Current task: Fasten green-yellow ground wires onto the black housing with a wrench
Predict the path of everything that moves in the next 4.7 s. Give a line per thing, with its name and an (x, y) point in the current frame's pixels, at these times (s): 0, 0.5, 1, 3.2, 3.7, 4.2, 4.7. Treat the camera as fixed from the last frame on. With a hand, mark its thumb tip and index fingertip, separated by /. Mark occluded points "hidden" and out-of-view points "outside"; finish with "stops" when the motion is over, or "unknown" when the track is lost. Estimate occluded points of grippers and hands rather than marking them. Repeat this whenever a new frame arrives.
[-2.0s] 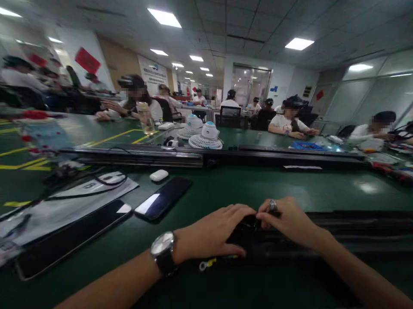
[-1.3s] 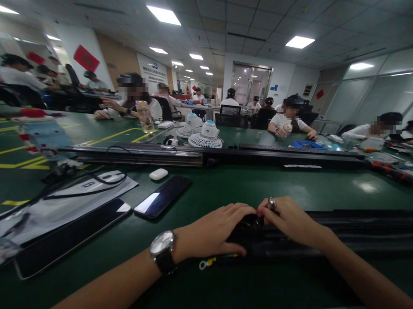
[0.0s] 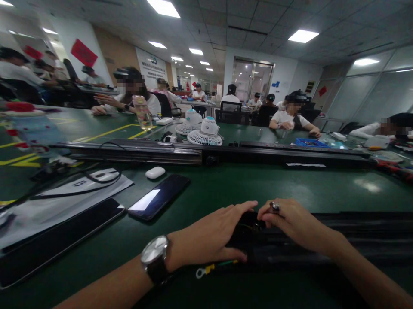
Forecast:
silver open-end wrench: (274, 208) (278, 205) (276, 211) hidden (285, 200) (275, 208) (276, 210)
left hand: (247, 263)/(257, 206) (249, 264)/(259, 205) (248, 261)/(261, 211) (251, 282)/(262, 217) (254, 271)/(259, 203) (252, 265)/(262, 209) (254, 269)/(263, 211)

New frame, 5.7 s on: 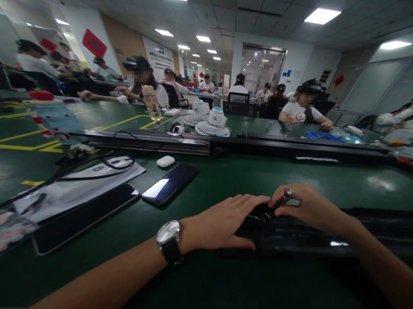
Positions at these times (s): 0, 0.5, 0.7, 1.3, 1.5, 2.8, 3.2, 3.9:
silver open-end wrench: (285, 197) (282, 199) (289, 196) (285, 188) (284, 194) (289, 196) (287, 202) (287, 197)
left hand: (259, 252)/(271, 201) (256, 251)/(272, 201) (253, 246)/(267, 197) (259, 251)/(269, 197) (258, 251)/(270, 199) (261, 251)/(272, 199) (253, 247)/(272, 199) (250, 243)/(272, 199)
right hand: (273, 211)/(272, 209) (272, 210)/(269, 212) (274, 208)/(272, 211) (272, 197)/(273, 201) (271, 203)/(271, 207) (276, 205)/(273, 211) (275, 211)/(270, 215) (275, 209)/(274, 213)

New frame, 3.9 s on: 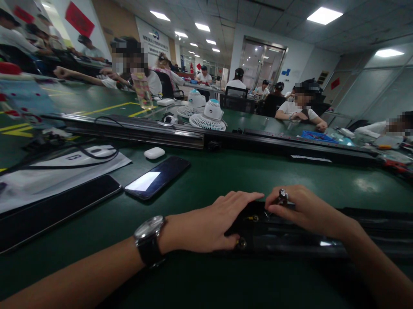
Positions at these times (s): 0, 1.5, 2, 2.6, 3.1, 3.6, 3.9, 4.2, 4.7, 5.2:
silver open-end wrench: (282, 197) (280, 200) (279, 207) (280, 203) (280, 206) (280, 207) (283, 206) (281, 208) (289, 201) (282, 203)
left hand: (241, 244)/(266, 199) (250, 248)/(264, 193) (249, 250)/(269, 199) (252, 243)/(268, 199) (249, 251)/(246, 236) (249, 246)/(248, 242) (247, 252)/(254, 242) (250, 246)/(248, 239) (249, 253)/(256, 237) (250, 250)/(247, 236)

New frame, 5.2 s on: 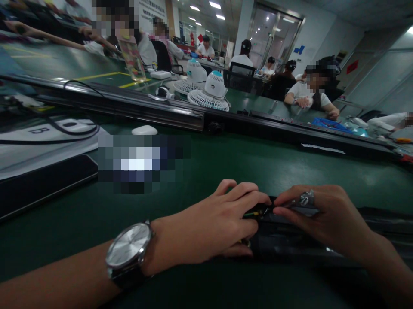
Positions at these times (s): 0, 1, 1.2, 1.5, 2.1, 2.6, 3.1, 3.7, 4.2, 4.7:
silver open-end wrench: (298, 202) (301, 204) (297, 206) (308, 207) (297, 208) (305, 204) (302, 201) (296, 204) (307, 200) (299, 204)
left hand: (254, 253)/(251, 236) (255, 253)/(252, 237) (255, 251)/(250, 238) (247, 248)/(253, 248) (257, 253)/(252, 237) (251, 248)/(248, 242) (252, 256)/(254, 243) (254, 252)/(251, 235) (251, 254)/(255, 244) (256, 256)/(254, 236)
right hand: (278, 209)/(276, 210) (282, 209)/(278, 211) (281, 213)/(275, 214) (288, 215)/(282, 215) (280, 213)/(276, 214) (285, 210)/(280, 209) (282, 206)/(281, 211) (279, 209)/(277, 212) (286, 207)/(286, 209) (277, 208)/(278, 211)

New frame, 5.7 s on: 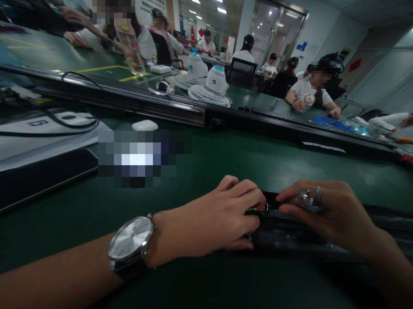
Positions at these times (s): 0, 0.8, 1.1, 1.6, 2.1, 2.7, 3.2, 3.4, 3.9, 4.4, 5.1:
silver open-end wrench: (299, 199) (304, 196) (297, 199) (305, 193) (302, 197) (304, 187) (299, 191) (299, 191) (302, 189) (301, 192) (306, 187)
left hand: (255, 244)/(252, 231) (255, 247)/(255, 230) (254, 245)/(252, 233) (252, 248)/(252, 234) (254, 244)/(248, 234) (250, 242)/(246, 240) (249, 231)/(252, 242) (245, 229)/(256, 241) (240, 228)/(246, 231) (241, 243)/(235, 238) (253, 243)/(254, 231)
right hand: (282, 206)/(279, 206) (285, 204)/(283, 204) (283, 207)/(278, 207) (291, 204)/(285, 201) (289, 204)/(282, 205) (291, 200)/(289, 202) (288, 202)/(283, 206) (290, 202)/(282, 204) (293, 201)/(288, 204) (291, 202)/(288, 206) (298, 196)/(295, 204)

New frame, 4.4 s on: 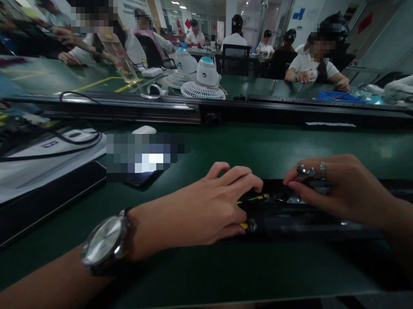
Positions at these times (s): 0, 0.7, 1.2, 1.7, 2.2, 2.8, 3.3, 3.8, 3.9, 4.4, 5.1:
silver open-end wrench: (300, 175) (304, 170) (303, 160) (292, 165) (286, 165) (284, 164) (281, 163) (285, 161) (285, 161) (284, 160) (278, 160)
left hand: (244, 230)/(238, 226) (257, 230)/(256, 219) (256, 226)/(253, 223) (261, 222)/(252, 225) (257, 227)/(253, 228) (259, 229)/(247, 229) (255, 230)/(241, 230) (258, 227)/(251, 228) (261, 228)/(253, 228) (261, 231)/(251, 231) (261, 215)/(270, 207)
right hand: (290, 187)/(288, 191) (296, 180)/(294, 189) (295, 167)/(292, 174) (285, 174)/(287, 183) (281, 174)/(282, 184) (280, 171)/(281, 183) (280, 171)/(283, 184) (282, 170)/(282, 181) (283, 171)/(284, 182) (282, 170)/(285, 181) (283, 177)/(281, 181)

